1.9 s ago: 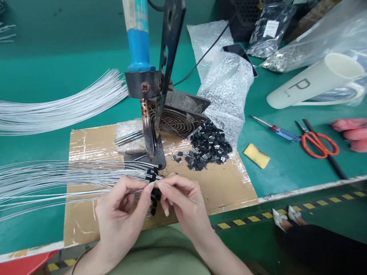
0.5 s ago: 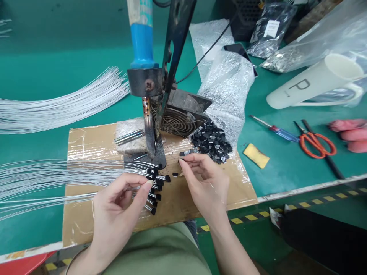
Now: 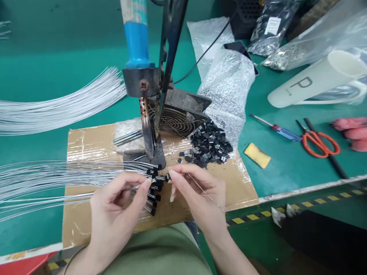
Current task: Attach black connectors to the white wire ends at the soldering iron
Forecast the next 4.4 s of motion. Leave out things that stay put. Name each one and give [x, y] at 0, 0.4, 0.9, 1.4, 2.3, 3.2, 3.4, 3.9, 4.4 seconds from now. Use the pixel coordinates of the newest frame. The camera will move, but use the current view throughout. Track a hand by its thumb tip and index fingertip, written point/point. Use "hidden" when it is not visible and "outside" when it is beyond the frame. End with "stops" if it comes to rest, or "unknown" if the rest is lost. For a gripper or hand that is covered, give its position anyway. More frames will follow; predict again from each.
thin solder wire: [204, 191] [195, 193] [193, 194] [192, 195] [194, 201] [187, 188] stops
small bunch of white wires: [76, 197] [75, 196] [76, 194] [76, 194] [75, 181] [75, 172] [74, 172] stops
small black connector: [168, 176] [159, 178] [156, 180] [155, 181] [151, 171] [151, 161] stops
left hand: [146, 182]/[146, 186] [148, 181]/[147, 183] [150, 183]/[151, 187] [151, 185]/[152, 189] [149, 174]/[148, 178] [146, 164]/[148, 167] stops
right hand: [170, 172]/[168, 173] [161, 174]/[160, 175] [158, 176]/[156, 178] [158, 177]/[156, 179] [174, 180]/[177, 191] [164, 172]/[172, 180] stops

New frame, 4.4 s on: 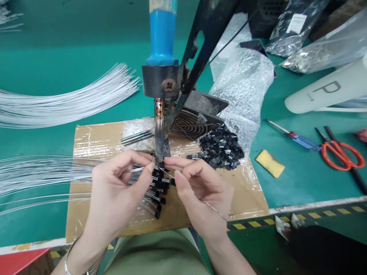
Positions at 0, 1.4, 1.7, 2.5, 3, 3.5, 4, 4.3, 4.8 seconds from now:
thin solder wire: [196, 196] [195, 200] [194, 200] [192, 201] [191, 203] stops
right hand: [173, 175]/[180, 186] [171, 175]/[176, 189] [171, 176]/[176, 187] [170, 176]/[172, 186] [169, 178]/[172, 187] [168, 176]/[169, 186] stops

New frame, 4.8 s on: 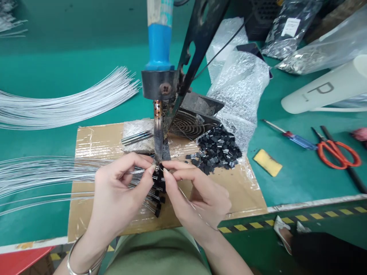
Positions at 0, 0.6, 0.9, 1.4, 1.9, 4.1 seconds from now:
thin solder wire: [188, 201] [188, 201] [238, 172] [232, 185] [225, 193] [200, 210]
small bunch of white wires: hidden hidden hidden [80, 111] [65, 103] [79, 191]
left hand: [152, 169]/[154, 174] [152, 169]/[153, 175] [147, 175]/[151, 174] [101, 108]/[96, 106] [74, 97]/[72, 92] [142, 201]/[143, 201]
right hand: [166, 175]/[166, 182] [169, 175]/[169, 182] [255, 162]/[224, 164] [230, 167]/[209, 170] [200, 173]/[195, 175] [165, 200]/[168, 210]

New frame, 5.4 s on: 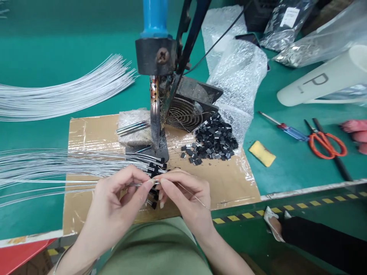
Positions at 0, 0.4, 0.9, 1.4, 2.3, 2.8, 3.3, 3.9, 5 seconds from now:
thin solder wire: [191, 195] [190, 193] [190, 189] [191, 188] [191, 189] [190, 189] [188, 188] [189, 190] [192, 187]
right hand: [160, 182]/[154, 181] [159, 183]/[156, 183] [160, 183]/[158, 185] [161, 182]/[158, 187] [162, 179]/[159, 184] [163, 178]/[161, 182] [167, 175]/[160, 176] [160, 180]/[159, 179] [164, 179]/[161, 181]

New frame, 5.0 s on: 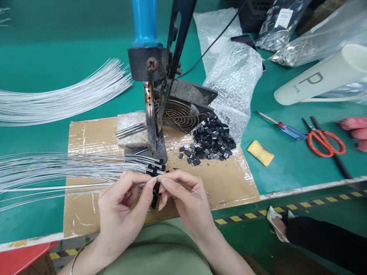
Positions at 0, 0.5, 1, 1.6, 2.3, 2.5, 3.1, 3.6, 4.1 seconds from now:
thin solder wire: [189, 188] [205, 174] [204, 195] [206, 184] [192, 186] [192, 185] [193, 194] [188, 190] [190, 183]
small bunch of white wires: [77, 186] [76, 188] [75, 189] [75, 186] [78, 180] [78, 180] [78, 169] [78, 165] [78, 165]
small black connector: [175, 169] [175, 169] [176, 172] [169, 174] [155, 175] [155, 175] [153, 164] [154, 158] [154, 156]
left hand: [150, 182]/[153, 185] [144, 178]/[145, 179] [145, 180]/[146, 182] [146, 178]/[146, 181] [150, 178]/[151, 183] [152, 177]/[153, 183] [150, 166]/[149, 170] [149, 162]/[148, 165] [149, 158]/[147, 161]
right hand: [162, 180]/[159, 183] [200, 165]/[185, 167] [180, 172]/[177, 173] [171, 170]/[173, 172] [156, 171]/[156, 174] [158, 171]/[158, 174] [178, 171]/[178, 183] [166, 168]/[171, 179] [167, 162]/[173, 174]

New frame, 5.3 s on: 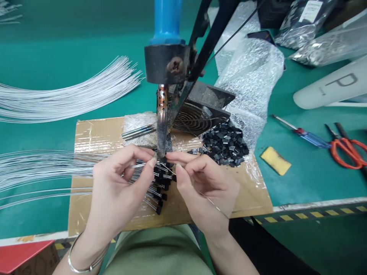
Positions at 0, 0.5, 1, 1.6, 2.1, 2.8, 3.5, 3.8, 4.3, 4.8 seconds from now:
thin solder wire: [201, 193] [199, 195] [199, 196] [198, 198] [197, 198] [194, 199] [193, 200] stops
right hand: [175, 168]/[181, 183] [175, 168]/[181, 184] [174, 169]/[179, 184] [173, 170]/[178, 184] [172, 169]/[177, 183] [171, 171]/[173, 180] [170, 170]/[171, 180] stops

